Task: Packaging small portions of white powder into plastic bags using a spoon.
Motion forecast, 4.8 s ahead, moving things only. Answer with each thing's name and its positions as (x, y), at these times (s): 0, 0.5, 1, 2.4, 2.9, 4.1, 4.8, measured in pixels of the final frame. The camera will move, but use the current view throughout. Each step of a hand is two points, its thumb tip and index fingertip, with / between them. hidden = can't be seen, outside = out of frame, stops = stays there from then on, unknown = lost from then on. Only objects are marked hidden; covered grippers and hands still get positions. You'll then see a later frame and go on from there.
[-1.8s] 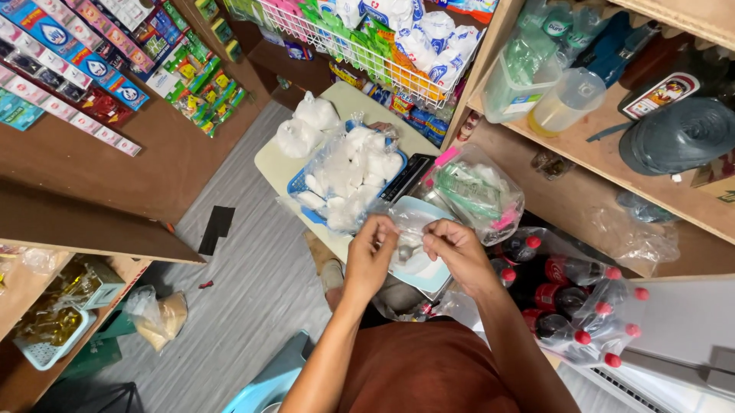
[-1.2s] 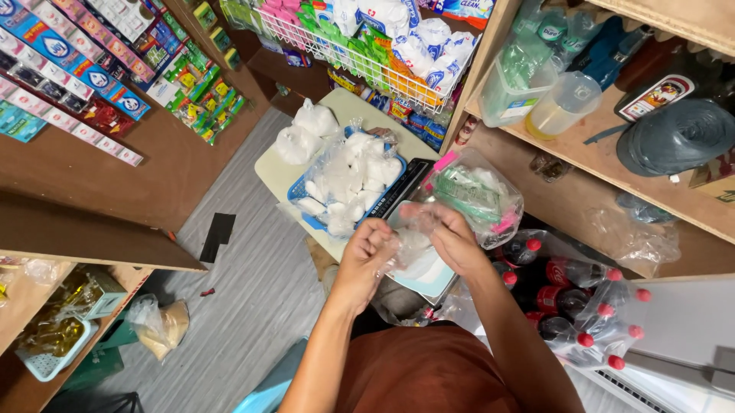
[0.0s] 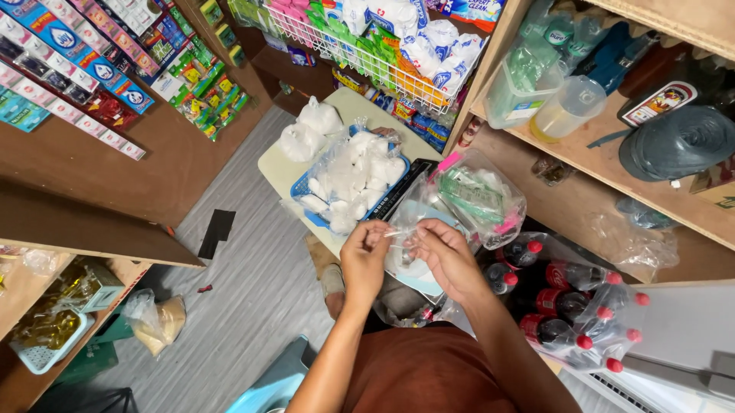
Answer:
small clear plastic bag: (401, 234) (408, 241) (384, 236) (401, 230) (401, 228) (394, 236) (401, 232)
left hand: (389, 234)/(387, 228) (397, 250)/(397, 246) (393, 246)/(385, 220) (407, 246)/(394, 232) (394, 233)/(388, 228) (395, 231)/(383, 219) (389, 223)/(381, 228)
right hand: (421, 233)/(415, 229) (418, 240)/(417, 231) (438, 213)/(433, 209) (412, 234)/(414, 229) (405, 234)/(415, 221) (401, 254)/(406, 234) (403, 251)/(413, 226)

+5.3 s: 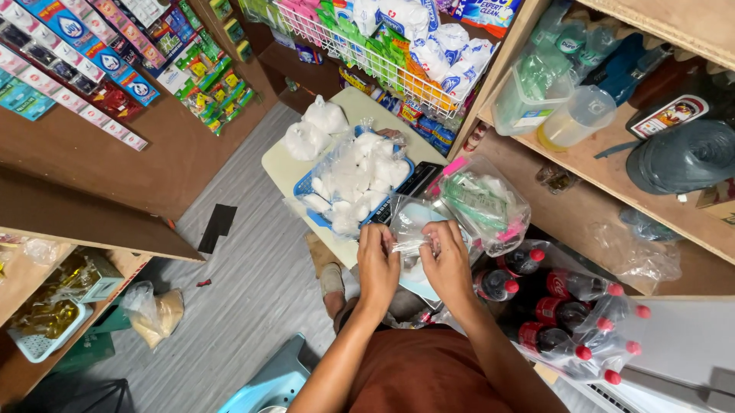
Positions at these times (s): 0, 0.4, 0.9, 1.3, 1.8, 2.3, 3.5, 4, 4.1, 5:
small clear plastic bag: (408, 235) (407, 236) (407, 238) (398, 248) (373, 246) (372, 255) (394, 246) (385, 245) (381, 244) (378, 244)
metal spoon: hidden hidden hidden hidden (432, 249) (438, 246) (441, 246) (439, 242) (444, 244) (450, 243)
left hand: (392, 247)/(388, 238) (393, 231)/(385, 236) (407, 250)/(392, 238) (376, 221)/(409, 225) (357, 223)/(365, 215) (357, 233)/(364, 226) (369, 226)/(376, 219) (368, 228)/(373, 222) (364, 227)/(370, 222) (360, 227)/(365, 219)
right hand: (425, 244)/(427, 232) (416, 256)/(415, 235) (425, 240)/(425, 230) (413, 240)/(413, 226) (459, 251)/(458, 248) (440, 248)/(439, 241) (468, 241)/(461, 242) (467, 252)/(462, 251) (469, 248)/(463, 246) (476, 245)/(470, 242)

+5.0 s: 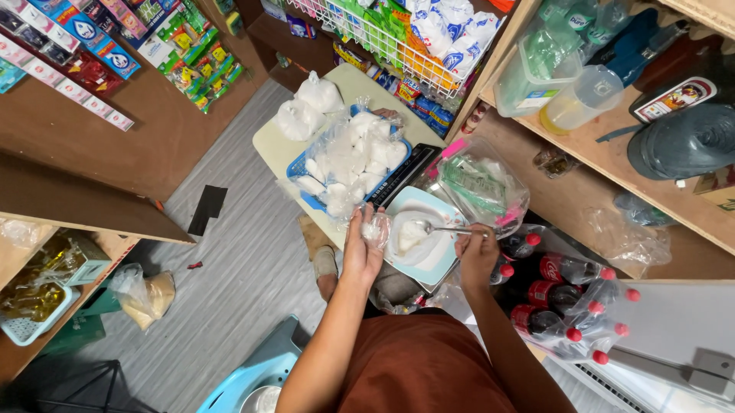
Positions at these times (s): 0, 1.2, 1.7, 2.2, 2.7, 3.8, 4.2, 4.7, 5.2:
metal spoon: (448, 229) (429, 238) (452, 227) (447, 220) (425, 233) (444, 221) (422, 237) (454, 228) (426, 235)
left hand: (357, 213)/(361, 204) (357, 211)/(360, 202) (363, 209)/(368, 202) (363, 210)/(368, 200) (354, 211)/(361, 202) (355, 212)/(361, 202) (350, 213)/(358, 203) (358, 210)/(365, 201) (368, 212)/(379, 204)
right hand: (474, 231)/(468, 229) (445, 232)/(441, 231) (482, 221)/(473, 224) (478, 224)/(470, 226) (441, 228)/(435, 229) (478, 224)/(469, 224) (436, 229)/(431, 230) (488, 225)/(480, 225) (451, 241)/(446, 236)

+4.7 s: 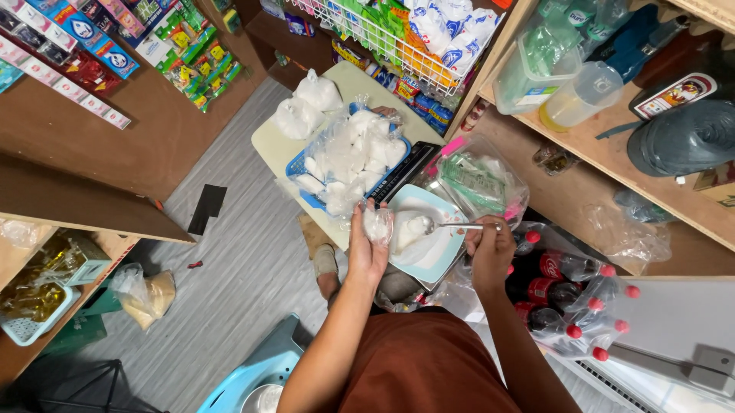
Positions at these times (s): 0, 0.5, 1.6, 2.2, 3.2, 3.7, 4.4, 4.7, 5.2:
metal spoon: (452, 225) (425, 232) (442, 216) (429, 225) (431, 229) (435, 221) (449, 224) (430, 224) (442, 221)
left hand: (356, 209)/(364, 199) (366, 211)/(377, 202) (372, 214)/(385, 209) (361, 210)/(368, 203) (356, 211)/(363, 204) (356, 209)/(363, 202) (354, 209)/(361, 200) (366, 206)/(379, 200) (347, 211)/(355, 200)
right hand: (486, 222)/(478, 222) (449, 238)/(444, 233) (399, 233)/(410, 232) (442, 223)/(446, 221) (456, 218)/(446, 222) (464, 212)/(453, 212) (486, 217)/(474, 219) (462, 220)/(452, 220) (475, 216)/(464, 219)

